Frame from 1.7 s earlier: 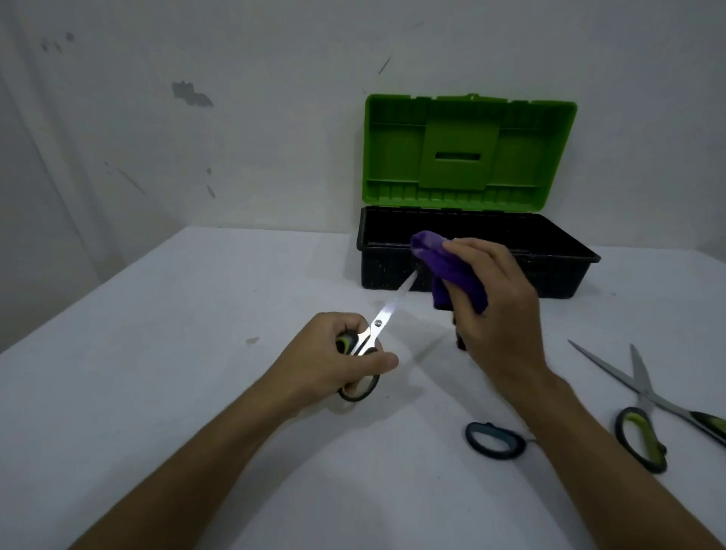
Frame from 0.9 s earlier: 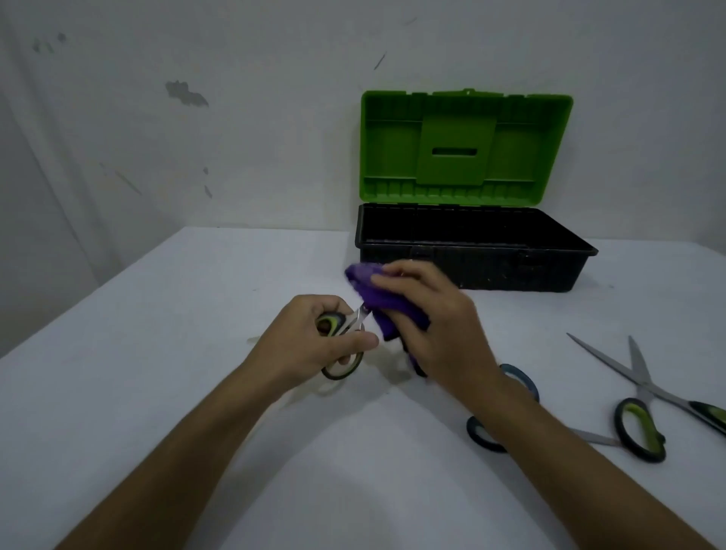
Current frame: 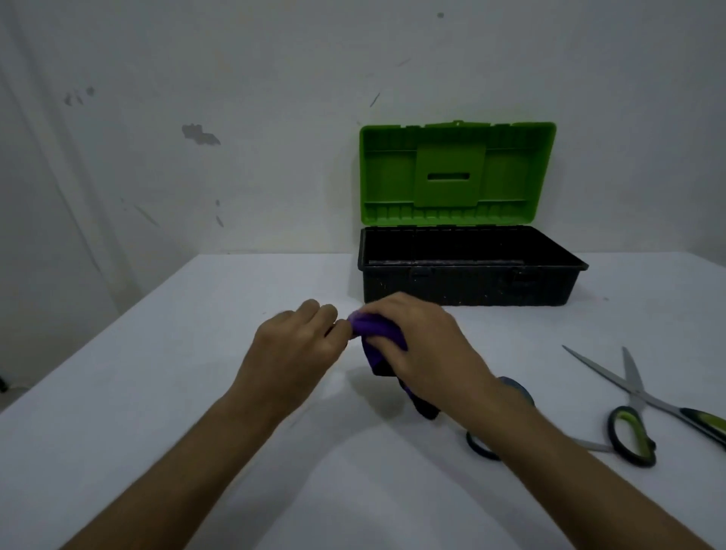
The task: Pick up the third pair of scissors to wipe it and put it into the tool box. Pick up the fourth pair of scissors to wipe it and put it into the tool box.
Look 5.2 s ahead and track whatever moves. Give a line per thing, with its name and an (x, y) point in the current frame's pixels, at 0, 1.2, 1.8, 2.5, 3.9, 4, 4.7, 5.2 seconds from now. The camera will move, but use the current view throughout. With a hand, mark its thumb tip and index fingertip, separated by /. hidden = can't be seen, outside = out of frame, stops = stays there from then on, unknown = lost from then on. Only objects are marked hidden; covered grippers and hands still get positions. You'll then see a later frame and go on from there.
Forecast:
small scissors with black and green handles: (346, 325) (422, 210) (480, 266) (510, 253) hidden hidden hidden hidden
purple cloth with black trim: (380, 340) (385, 375) (385, 375) (385, 375) (385, 375) (385, 375) (417, 300) (413, 213)
large scissors with black and green handles: (638, 395) (638, 395) (638, 395) (638, 395) (383, 295) (348, 297) (317, 278) (409, 255)
left hand: (310, 334)/(318, 343) (429, 210)/(428, 224) (447, 243)/(444, 250) (515, 276)/(505, 278) (372, 312)/(389, 323) (337, 308)/(348, 321) (315, 274)/(294, 308) (415, 244)/(394, 275)
right hand: (367, 335)/(355, 308) (446, 234)/(444, 232) (501, 260)/(502, 260) (579, 306)/(583, 304) (409, 308)/(401, 291) (384, 303)/(379, 288) (400, 297)/(407, 257) (429, 240)/(412, 210)

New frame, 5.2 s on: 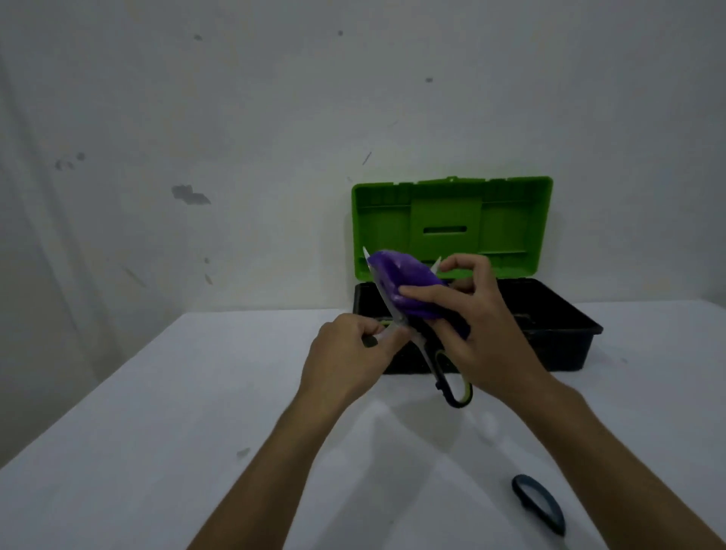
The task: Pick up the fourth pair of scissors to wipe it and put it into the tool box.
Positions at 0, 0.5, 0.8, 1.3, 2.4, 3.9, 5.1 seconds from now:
purple cloth with black trim: (408, 284) (383, 316) (381, 313) (378, 355) (376, 361) (399, 359) (419, 340)
large scissors with black and green handles: (406, 325) (386, 356) (366, 367) (364, 377) (370, 380) (365, 381) (363, 380)
left hand: (411, 322)/(389, 357) (388, 350)/(349, 385) (374, 370)/(344, 408) (374, 380)/(336, 417) (366, 372)/(324, 408) (370, 383)/(330, 416) (369, 383)/(323, 414)
right hand: (427, 317)/(406, 285) (387, 347)/(376, 321) (383, 344)/(376, 323) (388, 355)/(373, 326) (382, 369)/(367, 345) (388, 373)/(377, 346) (397, 343)/(381, 322)

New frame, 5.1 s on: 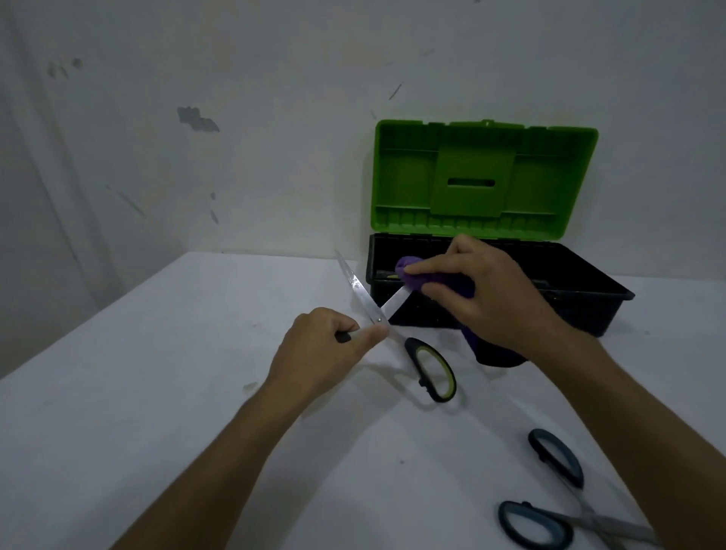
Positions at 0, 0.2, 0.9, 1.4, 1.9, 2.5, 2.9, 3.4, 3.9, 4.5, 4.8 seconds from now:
purple cloth with black trim: (442, 286) (428, 314) (424, 316) (425, 311) (474, 289) (452, 300) (433, 315) (447, 352) (453, 353) (477, 363) (489, 307)
large scissors with black and green handles: (380, 321) (377, 318) (375, 318) (378, 318) (384, 323) (396, 342) (413, 343) (383, 334) (408, 344) (412, 359) (436, 362)
left hand: (387, 324)/(336, 351) (384, 321)/(331, 347) (384, 321)/(332, 347) (386, 321)/(331, 348) (390, 325)/(334, 353) (402, 342)/(354, 368) (417, 344)/(372, 375) (413, 353)/(384, 365) (421, 350)/(380, 370) (421, 360)/(372, 380) (448, 377)/(392, 392)
right hand: (421, 285)/(405, 261) (405, 303)/(387, 282) (403, 315)/(385, 298) (414, 300)/(398, 281) (462, 252)/(453, 225) (430, 304)/(412, 270) (405, 304)/(397, 283) (402, 339)/(389, 324) (404, 322)/(390, 313) (413, 334)/(397, 320) (451, 259)/(442, 241)

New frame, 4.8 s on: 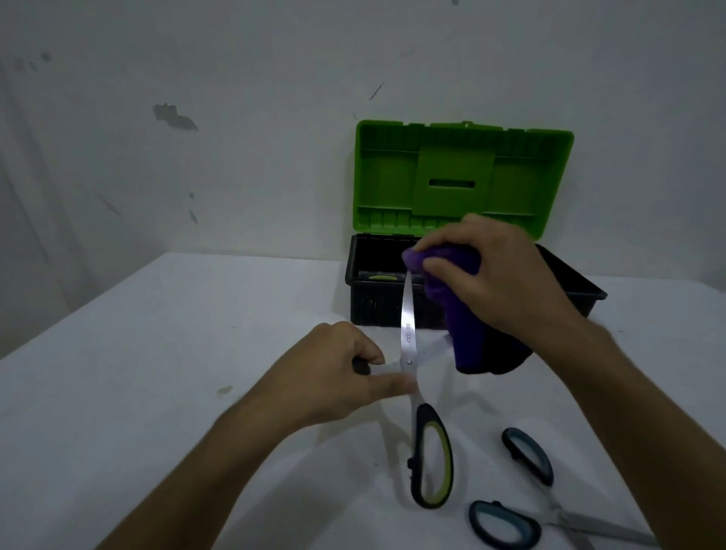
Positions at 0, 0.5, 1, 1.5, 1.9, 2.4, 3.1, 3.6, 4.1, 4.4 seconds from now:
purple cloth with black trim: (463, 308) (484, 257) (427, 275) (430, 299) (409, 310) (415, 314) (384, 336) (416, 357) (412, 357) (425, 347)
large scissors with black and green handles: (408, 364) (374, 270) (351, 291) (341, 282) (349, 280) (348, 290) (347, 291) (355, 297) (357, 306) (373, 320)
left hand: (420, 378)/(364, 394) (357, 275)/(377, 303) (345, 310)/(357, 314) (329, 303)/(342, 306) (334, 304)/(350, 305) (332, 312)/(346, 312) (343, 307)/(355, 301) (363, 316)/(360, 299) (365, 325)/(363, 302) (368, 325)/(368, 304)
right hand: (425, 261)/(417, 242) (461, 203)/(458, 175) (404, 253)/(396, 218) (416, 271)/(409, 251) (393, 288)/(383, 269) (398, 295)/(389, 274) (364, 317)/(352, 296) (376, 311)/(355, 297) (373, 312)/(358, 299) (388, 299)/(374, 279)

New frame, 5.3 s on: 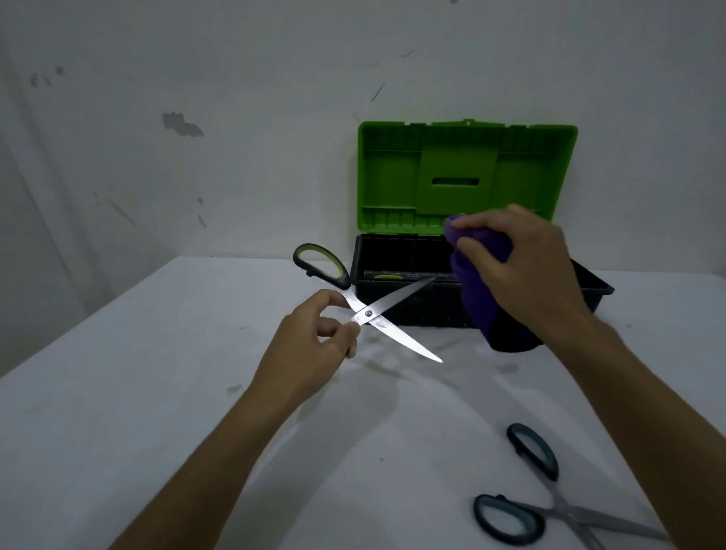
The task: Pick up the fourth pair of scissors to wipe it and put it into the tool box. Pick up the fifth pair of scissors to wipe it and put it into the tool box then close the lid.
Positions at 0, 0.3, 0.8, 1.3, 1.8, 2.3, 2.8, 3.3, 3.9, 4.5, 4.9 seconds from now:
purple cloth with black trim: (481, 286) (465, 302) (420, 341) (465, 311) (474, 296) (477, 307) (542, 275) (563, 288) (618, 388) (641, 411) (502, 364)
large scissors with black and green handles: (369, 314) (367, 306) (354, 293) (325, 289) (333, 267) (363, 261) (427, 247) (444, 285) (428, 272) hidden hidden
scissors with black and blue handles: (563, 511) (563, 511) (563, 511) (563, 511) (563, 511) (563, 511) (563, 511) (563, 511) (563, 511) (600, 534) (446, 424)
left hand: (356, 316)/(354, 306) (357, 311)/(352, 302) (346, 302)/(335, 314) (316, 301)/(299, 297) (330, 272)/(339, 278) (383, 251)/(384, 256) (437, 245)/(430, 256) (451, 277)/(442, 285) (541, 394)/(503, 384) (509, 471)/(510, 454) (410, 414)/(427, 395)
right hand: (459, 242)/(453, 223) (443, 258)/(436, 244) (383, 316)/(364, 297) (437, 268)/(423, 252) (445, 247)/(434, 228) (442, 254)/(433, 237) (509, 218)/(508, 206) (529, 244)/(526, 228) (611, 321)/(598, 327) (638, 378)/(682, 327) (499, 350)/(504, 306)

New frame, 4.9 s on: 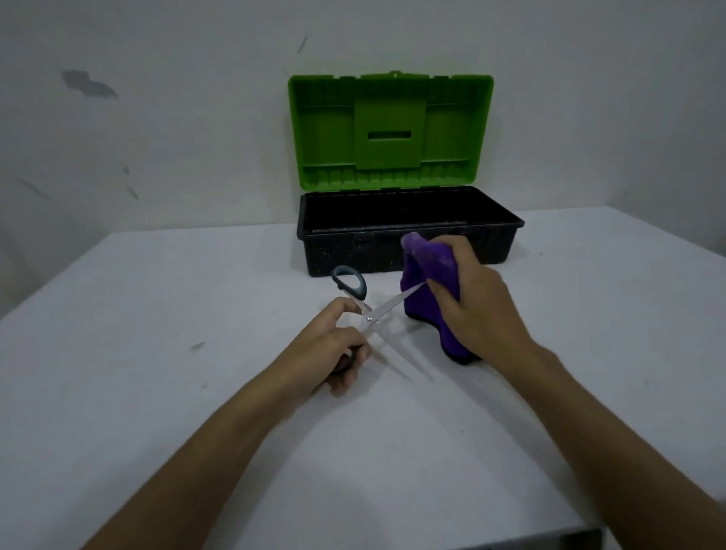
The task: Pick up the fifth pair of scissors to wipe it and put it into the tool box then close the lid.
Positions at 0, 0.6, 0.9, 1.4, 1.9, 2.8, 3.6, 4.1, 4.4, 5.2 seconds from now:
purple cloth with black trim: (431, 289) (409, 304) (409, 286) (421, 273) (410, 290) (413, 278) (365, 331) (360, 329) (369, 318) (366, 326)
scissors with black and blue handles: (370, 319) (355, 317) (336, 306) (343, 308) (350, 314) (342, 316) (331, 309) (324, 302) (324, 308) (335, 308)
left hand: (358, 340)/(372, 324) (343, 324)/(348, 320) (324, 316)/(331, 310) (328, 317)/(333, 311) (339, 322)/(344, 317) (331, 328)/(337, 318) (306, 323)/(325, 308) (297, 315)/(317, 302) (299, 318)/(319, 306) (309, 322)/(329, 313)
right hand: (428, 278)/(429, 241) (411, 305)/(399, 263) (409, 295)/(401, 251) (419, 282)/(416, 246) (408, 304)/(398, 271) (410, 293)/(402, 260) (375, 349)/(347, 323) (368, 342)/(339, 318) (376, 332)/(350, 305) (372, 334)/(337, 313)

